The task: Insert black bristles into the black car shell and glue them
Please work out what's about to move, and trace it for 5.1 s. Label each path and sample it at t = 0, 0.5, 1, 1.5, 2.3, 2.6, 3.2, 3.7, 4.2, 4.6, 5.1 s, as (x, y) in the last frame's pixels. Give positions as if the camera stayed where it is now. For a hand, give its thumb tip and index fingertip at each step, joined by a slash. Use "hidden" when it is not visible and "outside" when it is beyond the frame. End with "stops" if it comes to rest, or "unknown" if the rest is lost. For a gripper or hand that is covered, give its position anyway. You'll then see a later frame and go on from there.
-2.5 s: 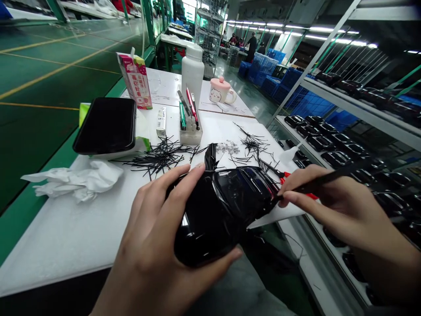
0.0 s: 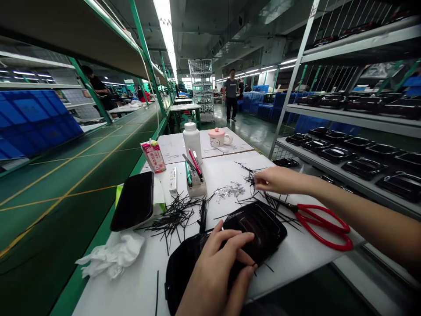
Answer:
short black bristle: (255, 272) (251, 271) (260, 248) (276, 253) (274, 254) (274, 256) (273, 261) (268, 271) hidden hidden hidden
left hand: (240, 265)/(256, 240) (238, 269)/(253, 241) (257, 254)/(249, 223) (270, 258)/(261, 228) (265, 257)/(259, 229) (266, 257)/(259, 229) (259, 259)/(263, 244) (252, 258)/(263, 259) (248, 259)/(249, 224) (195, 244)/(186, 220) (194, 250)/(187, 227)
right hand: (255, 193)/(261, 191) (233, 184)/(236, 181) (265, 222)/(269, 232) (284, 245)/(286, 251) (279, 247)/(282, 254) (273, 248)/(278, 256) (283, 269)/(288, 274) (289, 287)/(292, 285) (279, 271)/(269, 273) (260, 283)/(254, 285) (254, 286)/(244, 286)

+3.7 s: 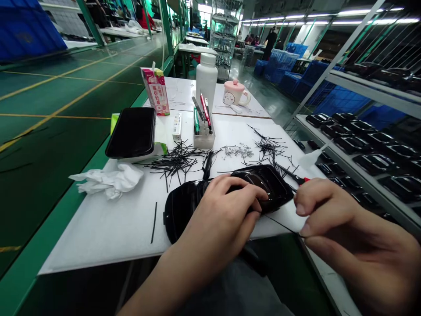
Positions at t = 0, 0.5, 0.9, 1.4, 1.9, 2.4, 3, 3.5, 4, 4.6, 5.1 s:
red-handled scissors: (303, 182) (303, 182) (303, 182) (303, 182) (303, 182) (303, 182) (315, 190) (331, 235) (311, 234) (317, 191) (317, 192)
short black bristle: (273, 219) hidden hidden hidden (262, 231) (276, 225) (268, 211) (262, 201) (265, 204) (251, 194) hidden
left hand: (252, 207)/(264, 210) (249, 208)/(260, 176) (195, 184)/(189, 158) (192, 189)/(188, 167) (246, 228)/(267, 224) (267, 222)/(274, 224) (250, 209)/(260, 210) (248, 200)/(244, 202) (254, 203)/(244, 208) (245, 201)/(244, 206) (252, 209)/(264, 220)
right hand: (296, 235)/(301, 235) (274, 223)/(267, 222) (251, 229)/(247, 229) (244, 230)/(235, 228) (261, 233)/(259, 242) (273, 222)/(268, 233) (319, 200)/(316, 190) (322, 249)/(322, 221) (312, 242)/(306, 219) (319, 196)/(313, 183) (305, 153)/(305, 150)

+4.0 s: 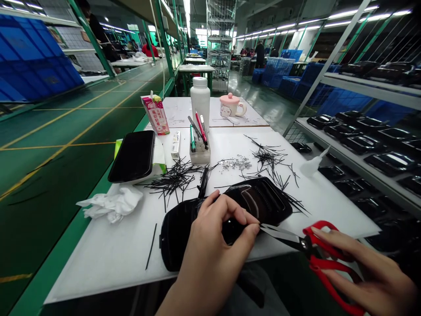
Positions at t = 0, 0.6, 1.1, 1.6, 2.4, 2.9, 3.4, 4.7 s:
red-handled scissors: (319, 255) (324, 202) stops
white glue bottle: (311, 166) (311, 166) (311, 162) (305, 186) (283, 273) (287, 270) (297, 269) (317, 170)
short black bristle: (259, 226) (246, 213) hidden hidden hidden hidden hidden hidden
left hand: (249, 224)/(237, 231) (240, 221)/(238, 227) (247, 230)/(260, 243) (238, 215)/(240, 219) (236, 216)/(237, 224) (237, 217)/(238, 224) (237, 216)/(237, 222) (249, 229)/(256, 239)
right hand: (323, 263)/(313, 236) (326, 208)/(319, 193) (306, 162)/(307, 157) unknown

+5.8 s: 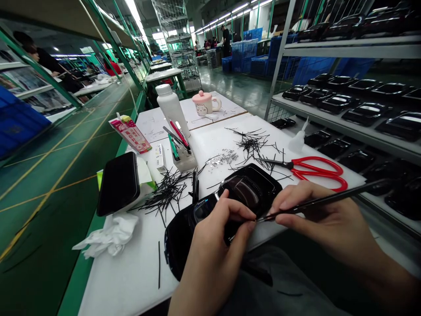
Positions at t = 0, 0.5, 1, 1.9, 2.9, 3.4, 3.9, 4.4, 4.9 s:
black model car shell: (222, 211) (222, 211) (222, 211) (216, 224) (218, 224) (217, 224) (216, 224) (220, 222) (220, 225)
black tweezers: (326, 200) (321, 199) (308, 245) (297, 255) (295, 249) (294, 247) (293, 246) (274, 226) (279, 226)
short black bristle: (258, 220) (258, 219) (245, 237) hidden hidden hidden hidden hidden hidden
left hand: (248, 223)/(250, 223) (249, 223)/(253, 222) (171, 216)/(164, 226) (175, 231)/(174, 233) (177, 230)/(176, 229) (179, 229)/(177, 230) (178, 230)/(177, 230) (189, 230)/(190, 224) (189, 232)/(190, 224)
right hand: (272, 218)/(285, 214) (270, 215)/(283, 213) (261, 243)/(267, 251) (261, 242)/(257, 245) (258, 237)/(255, 243) (258, 237)/(257, 246) (257, 237)/(256, 245) (247, 230)/(247, 240) (249, 231)/(250, 239)

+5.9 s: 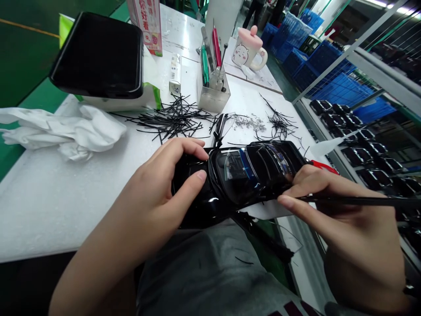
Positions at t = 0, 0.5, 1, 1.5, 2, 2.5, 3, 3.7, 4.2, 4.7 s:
black model car shell: (238, 179) (240, 178) (245, 176) (247, 179) (247, 179) (239, 177) (241, 177) (240, 177) (240, 178) (251, 178)
black tweezers: (352, 201) (352, 206) outside hidden hidden hidden hidden hidden hidden hidden
thin metal needle tool: (223, 61) (223, 61) (226, 43) (229, 23) outside (383, 134) (320, 203) (313, 205) (326, 163) hidden
left hand: (203, 170)/(204, 163) (202, 169)/(204, 164) (202, 164)/(196, 161) (195, 165)/(196, 165) (195, 167)/(198, 167) (200, 169)/(196, 160) (206, 171)/(201, 160) (205, 172)/(203, 162) (203, 171)/(203, 163) (249, 231)/(243, 174)
right hand: (278, 200)/(288, 207) (270, 197)/(277, 211) (416, 121)/(369, 149) (255, 104)/(263, 106) (230, 27)/(243, 41) outside (341, 199)/(347, 215) (330, 204)/(337, 217) unknown

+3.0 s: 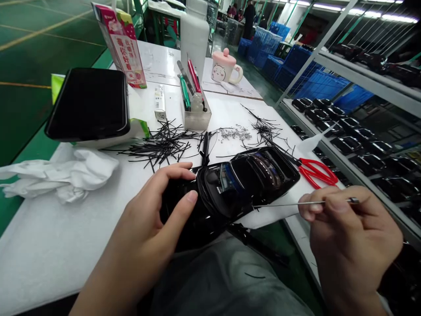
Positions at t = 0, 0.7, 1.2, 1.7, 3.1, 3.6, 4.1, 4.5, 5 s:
black model car shell: (230, 191) (229, 192) (229, 192) (241, 191) hidden (211, 188) (228, 186) (237, 185) (232, 188)
black tweezers: hidden hidden hidden hidden hidden hidden hidden (282, 153) (375, 163)
thin metal needle tool: (308, 204) (302, 207) (295, 171) (276, 73) hidden hidden hidden hidden hidden
left hand: (196, 192)/(191, 181) (195, 193)/(194, 183) (193, 193)/(193, 184) (244, 244)/(230, 189) unknown
right hand: (324, 197)/(332, 212) (315, 204)/(323, 216) unknown

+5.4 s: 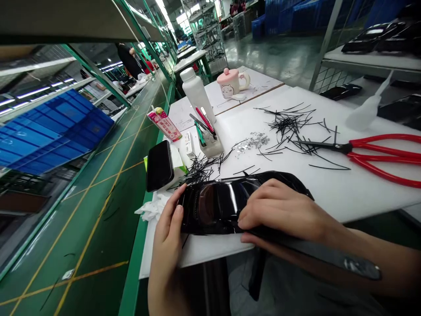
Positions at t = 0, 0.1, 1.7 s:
black tweezers: (312, 250) (303, 249) (267, 194)
left hand: (181, 202)/(185, 187) (181, 203)/(186, 188) (221, 229)/(226, 248)
right hand: (244, 232)/(248, 236) (240, 229)/(242, 235) (233, 224)/(242, 230)

